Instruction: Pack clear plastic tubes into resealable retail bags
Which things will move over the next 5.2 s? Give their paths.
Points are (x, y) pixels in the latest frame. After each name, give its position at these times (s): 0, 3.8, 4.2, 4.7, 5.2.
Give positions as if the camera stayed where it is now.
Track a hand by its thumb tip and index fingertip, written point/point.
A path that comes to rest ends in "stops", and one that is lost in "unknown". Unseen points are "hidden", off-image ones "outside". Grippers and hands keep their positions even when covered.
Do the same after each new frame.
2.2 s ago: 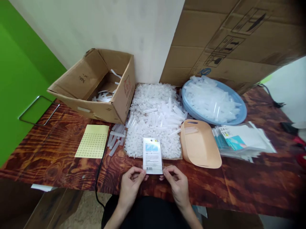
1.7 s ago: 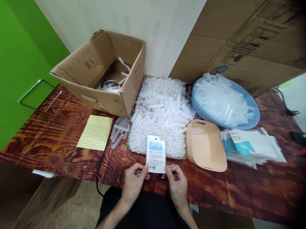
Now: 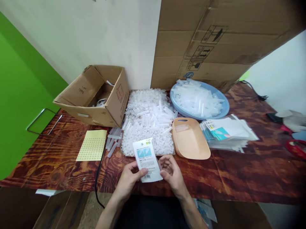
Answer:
clear retail bag with teal and white card: (227, 129) (198, 130) (142, 141) (150, 162) (147, 168)
clear plastic tube: (181, 128) (181, 128) (178, 129) (172, 132) hidden
white adhesive backing strip: hidden hidden (140, 118) (162, 137) (163, 142)
left hand: (148, 167)/(149, 162) (149, 128)/(156, 129) (144, 136)/(145, 140) (150, 153)/(152, 159) (148, 157)/(152, 161)
right hand: (160, 170)/(162, 165) (197, 145)/(194, 135) (182, 129)/(179, 130) (176, 129)/(178, 127) (170, 148)/(168, 145)

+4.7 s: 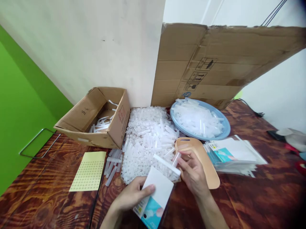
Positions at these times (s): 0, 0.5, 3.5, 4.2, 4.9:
clear retail bag with teal and white card: (155, 196) (151, 205) (153, 199) stops
clear plastic tube: (176, 158) hidden (151, 207) stops
white adhesive backing strip: (167, 165) (167, 171) (177, 199) stops
left hand: (156, 188)/(157, 193) (154, 192)/(158, 196) (140, 142)/(142, 142) (141, 147)/(144, 146) (136, 156)/(134, 154)
right hand: (181, 158)/(183, 154) (176, 181)/(174, 176) unknown

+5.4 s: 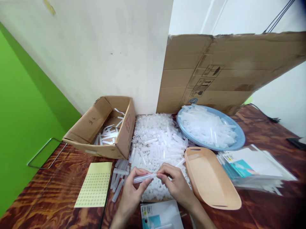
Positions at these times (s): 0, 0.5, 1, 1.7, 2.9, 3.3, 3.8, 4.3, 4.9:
clear retail bag with teal and white card: (162, 216) (162, 216) (162, 216) (162, 216) (162, 216) (162, 216) outside outside (163, 201)
small bunch of clear plastic tubes: (144, 177) (138, 182) (113, 174) (142, 181) (160, 190) (178, 187) (191, 203) hidden hidden
white adhesive backing strip: (193, 221) (193, 221) (193, 221) (193, 221) hidden hidden outside (187, 198) hidden
left hand: (149, 178)/(145, 177) (142, 178)/(138, 181) (116, 171)/(116, 175) (147, 178)/(142, 184) (156, 193)/(157, 195) (161, 208)/(166, 194) outside/(148, 228) outside/(166, 223) (159, 213)/(163, 195)
right hand: (158, 172)/(158, 179) (149, 172)/(152, 180) (138, 147)/(138, 147) (155, 173)/(158, 183) (162, 178)/(161, 189) (179, 186)/(172, 181) (196, 200)/(194, 188) (187, 204)/(187, 205) (192, 192)/(183, 185)

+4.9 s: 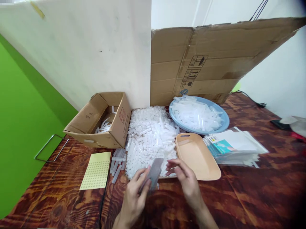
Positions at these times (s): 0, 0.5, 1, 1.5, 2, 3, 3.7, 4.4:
clear retail bag with teal and white card: (153, 176) (160, 206) (160, 188) (163, 169) (144, 161) (148, 159) (150, 169) (149, 169)
left hand: (149, 183)/(153, 170) (156, 171)/(161, 168) (149, 153)/(150, 158) (96, 110)/(97, 108) (147, 158)/(143, 148) (138, 169)/(140, 169) (143, 184)/(144, 185) (142, 181)/(143, 186)
right hand: (174, 164)/(168, 161) (156, 170)/(152, 176) (160, 172)/(152, 172) (168, 159)/(162, 155) (160, 157)/(151, 151) (160, 167)/(159, 170) (160, 182)/(162, 185) (158, 178)/(160, 184)

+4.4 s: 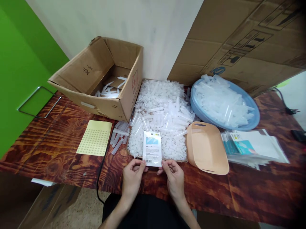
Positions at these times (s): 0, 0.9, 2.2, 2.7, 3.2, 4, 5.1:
clear retail bag with teal and white card: (153, 149) (154, 155) (168, 176) (185, 183) hidden hidden hidden
clear retail bag with teal and white card: (253, 144) (253, 144) (253, 144) (253, 144) (253, 144) (170, 145) (156, 182)
left hand: (146, 161)/(145, 165) (146, 164)/(143, 167) (161, 189)/(152, 183) (179, 200)/(174, 192) (164, 165)/(162, 167) (174, 148)/(168, 154) (152, 171)/(148, 180)
right hand: (163, 161)/(163, 166) (167, 161)/(165, 172) (187, 198)/(184, 194) (202, 190)/(187, 164) (285, 202)/(279, 186) (206, 154)/(193, 146) (183, 175)/(172, 177)

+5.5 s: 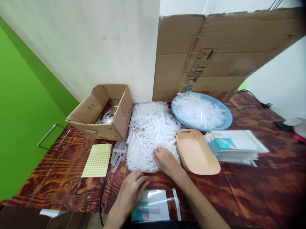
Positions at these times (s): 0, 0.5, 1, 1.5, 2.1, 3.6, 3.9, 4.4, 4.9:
small bunch of clear plastic tubes: hidden hidden hidden (154, 148) (141, 152) (137, 151) (139, 152) (139, 153) (144, 157)
left hand: (147, 181)/(151, 179) (154, 173)/(155, 177) (158, 143)/(161, 138) (156, 147)/(154, 145) (141, 149)/(139, 151) (140, 148)/(140, 150) (143, 148)/(142, 151) (144, 150)/(143, 152) (144, 156)/(145, 155)
right hand: (157, 156)/(155, 157) (162, 148)/(157, 148) (167, 146)/(164, 145) (167, 146)/(167, 146) (147, 147)/(152, 151) (150, 140)/(147, 142) (150, 146)/(150, 154) (149, 151)/(150, 152) (149, 148)/(151, 159)

